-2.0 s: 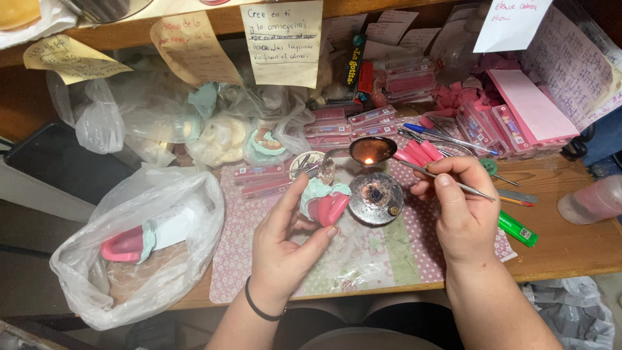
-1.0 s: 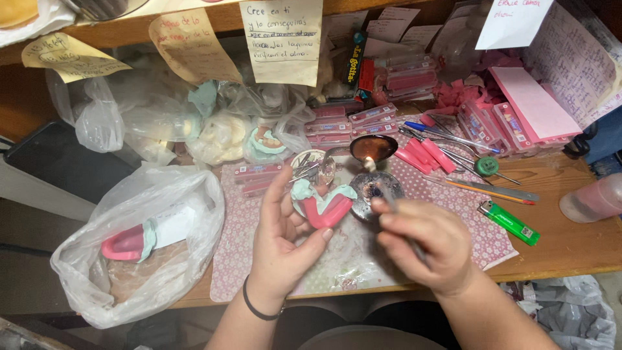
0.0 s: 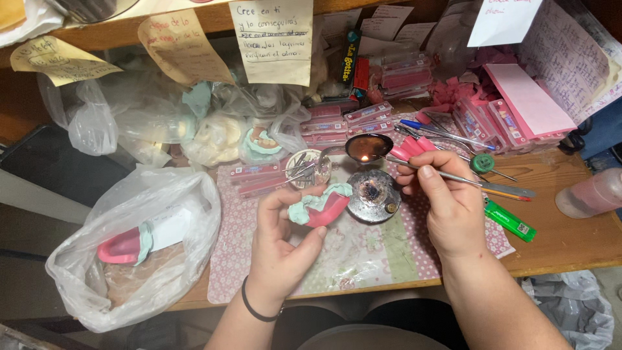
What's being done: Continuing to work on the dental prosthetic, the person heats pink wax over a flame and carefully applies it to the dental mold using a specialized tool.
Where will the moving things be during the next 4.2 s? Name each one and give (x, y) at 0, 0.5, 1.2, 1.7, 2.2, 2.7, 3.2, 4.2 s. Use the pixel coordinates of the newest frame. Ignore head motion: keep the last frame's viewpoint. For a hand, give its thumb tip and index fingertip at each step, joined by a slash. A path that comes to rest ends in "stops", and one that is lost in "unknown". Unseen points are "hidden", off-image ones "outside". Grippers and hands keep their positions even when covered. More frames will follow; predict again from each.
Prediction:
green dental mold with pink wax rim: (322, 207) (332, 208) (337, 207) (335, 207) (332, 206) (327, 203) (321, 205) (324, 240)
thin metal wax spatula: (447, 175) (435, 209) (397, 229) (395, 232) (391, 240) (437, 177) (443, 188) (369, 230)
left hand: (322, 228)/(298, 201) (326, 228)/(313, 206) (327, 228)/(321, 199) (328, 228)/(316, 193) (326, 227)/(312, 190) (327, 225)/(309, 187) (326, 229)/(302, 204) (349, 269)/(324, 187)
right hand: (423, 167)/(415, 163) (427, 207)/(415, 205) (385, 228)/(376, 226) (385, 233)/(377, 228) (380, 242)/(373, 235) (431, 173)/(428, 169) (438, 187)/(422, 173) (346, 247)/(351, 238)

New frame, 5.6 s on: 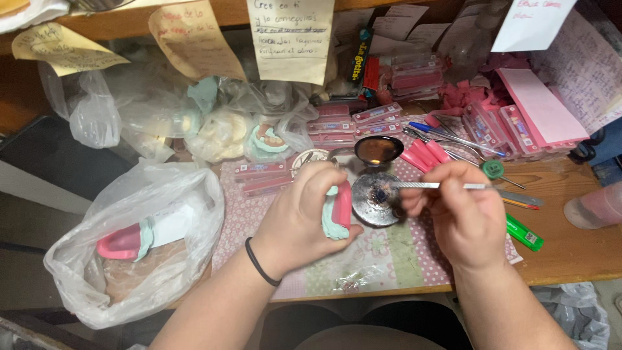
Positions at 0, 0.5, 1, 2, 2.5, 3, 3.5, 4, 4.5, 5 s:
thin metal wax spatula: (435, 186) (409, 218) (453, 167) (445, 193) (454, 173) (413, 215) (455, 170) (416, 210) (409, 219) (455, 172)
left hand: (358, 229)/(343, 176) (363, 238)/(349, 178) (360, 226)/(340, 168) (361, 222)/(342, 171) (361, 224)/(342, 173) (359, 220)/(347, 177) (356, 216)/(340, 170) stops
right hand: (448, 179)/(429, 180) (406, 222)/(392, 214) (440, 158)/(429, 158) (435, 189)/(424, 183) (449, 166)/(435, 165) (409, 217)/(397, 211) (445, 162)/(435, 160) (413, 215)/(403, 209) (408, 222)/(396, 217) (447, 165)/(436, 162)

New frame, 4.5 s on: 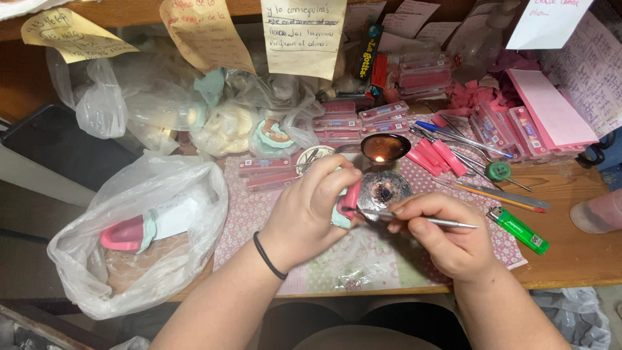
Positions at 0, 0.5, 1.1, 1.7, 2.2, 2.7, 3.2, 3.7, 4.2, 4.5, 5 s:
green dental mold with pink wax rim: (347, 203) (343, 198) (347, 203) (342, 198) (343, 200) (342, 200) (341, 199) (337, 194) (334, 191) (326, 186) (333, 187)
thin metal wax spatula: (416, 219) (463, 173) (415, 215) (453, 173) (413, 220) (412, 219) (410, 228) (459, 178) (462, 183) (471, 182) (438, 219)
left hand: (361, 213)/(354, 174) (360, 214)/(349, 168) (359, 211)/(353, 172) (359, 212)/(347, 169) (358, 212)/(349, 169) (361, 213)/(349, 170) (360, 213)/(347, 170) (356, 212)/(339, 164) (355, 209)/(337, 160) (350, 204)/(325, 154) (355, 208)/(330, 156)
right hand: (415, 222)/(402, 216) (456, 166)/(444, 162) (413, 219)/(400, 212) (450, 168)/(441, 164) (411, 226)/(396, 218) (408, 224)/(396, 216) (409, 233)/(394, 225) (460, 175)/(455, 170) (462, 180)/(460, 176) (451, 212)/(460, 164) (452, 224)/(447, 222)

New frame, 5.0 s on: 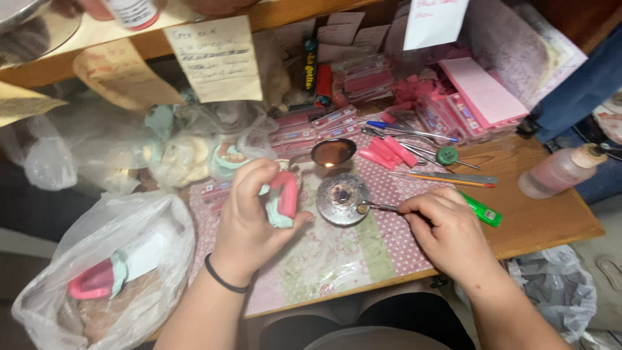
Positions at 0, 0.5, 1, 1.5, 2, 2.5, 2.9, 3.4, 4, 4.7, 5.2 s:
green dental mold with pink wax rim: (282, 198) (284, 199) (286, 200) (285, 202) (287, 203) (291, 204) (286, 205) (267, 224) (283, 234) (291, 236) (292, 239)
flat metal scalpel: (457, 177) (457, 177) (457, 177) (457, 177) (457, 177) (457, 177) (450, 174) (459, 177) (296, 249) (282, 236) (291, 234)
bunch of pink wax sticks: (387, 153) (387, 153) (387, 153) (378, 151) (368, 149) stops
left hand: (309, 214)/(271, 170) (310, 218)/(270, 168) (313, 217)/(276, 170) (312, 220)/(278, 171) (314, 221)/(279, 171) (316, 222)/(283, 172) (316, 232)/(267, 161) (268, 269)/(282, 166) (287, 277)/(301, 196) (295, 268)/(305, 208) (292, 267)/(306, 211)
right hand: (407, 212)/(403, 212) (506, 173)/(505, 171) (407, 167)/(411, 153) (396, 145)/(382, 136) (379, 164)/(374, 148) (455, 165)/(455, 169) (479, 183)/(464, 175) (483, 186)/(478, 167) (340, 244)/(331, 230) (340, 245)/(326, 232) (340, 244)/(325, 233)

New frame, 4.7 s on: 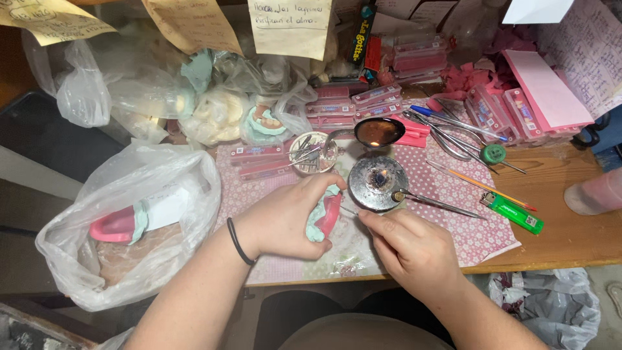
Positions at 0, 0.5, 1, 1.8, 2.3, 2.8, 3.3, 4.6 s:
flat metal scalpel: (354, 213) (354, 215) (353, 217) (352, 220) (352, 223) (352, 227) (355, 230) (358, 235)
right hand: (375, 232)/(363, 216) (374, 230)/(361, 216) (372, 233)/(359, 217) (371, 232)/(358, 221) (369, 234)/(356, 223) (369, 235)/(355, 224) (368, 238)/(355, 227) (364, 236)/(359, 237)

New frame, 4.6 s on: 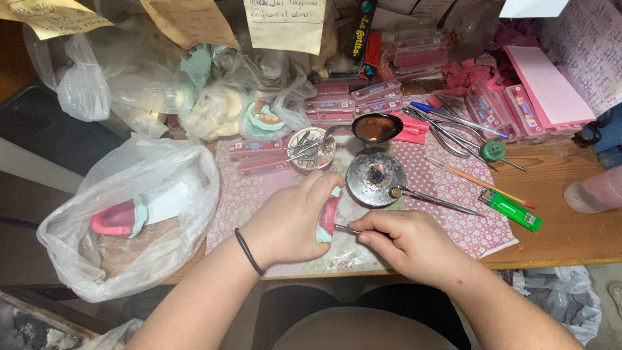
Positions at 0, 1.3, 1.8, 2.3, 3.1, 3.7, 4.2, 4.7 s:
green dental mold with pink wax rim: (328, 215) (301, 193) (293, 195) (293, 195) (292, 192) (280, 187) (268, 186) (284, 186)
flat metal scalpel: (354, 230) (378, 227) (347, 226) (427, 95) (440, 96) (324, 233) (328, 226) (400, 105)
small pink wax scrap: hidden (347, 225) (372, 171) (397, 116) (380, 126) stops
left hand: (323, 240)/(342, 178) (310, 216)/(305, 153) (307, 222)/(297, 150) (305, 223)/(300, 151) (304, 217)/(297, 153) (295, 211)/(277, 145) (285, 206)/(263, 142) (299, 214)/(282, 139)
right hand: (359, 232)/(354, 233) (376, 242)/(378, 222) (348, 230)/(339, 223) (410, 116)/(413, 100) (422, 103)/(420, 98) (339, 234)/(339, 226) (353, 233)/(353, 219) (400, 118)/(393, 111)

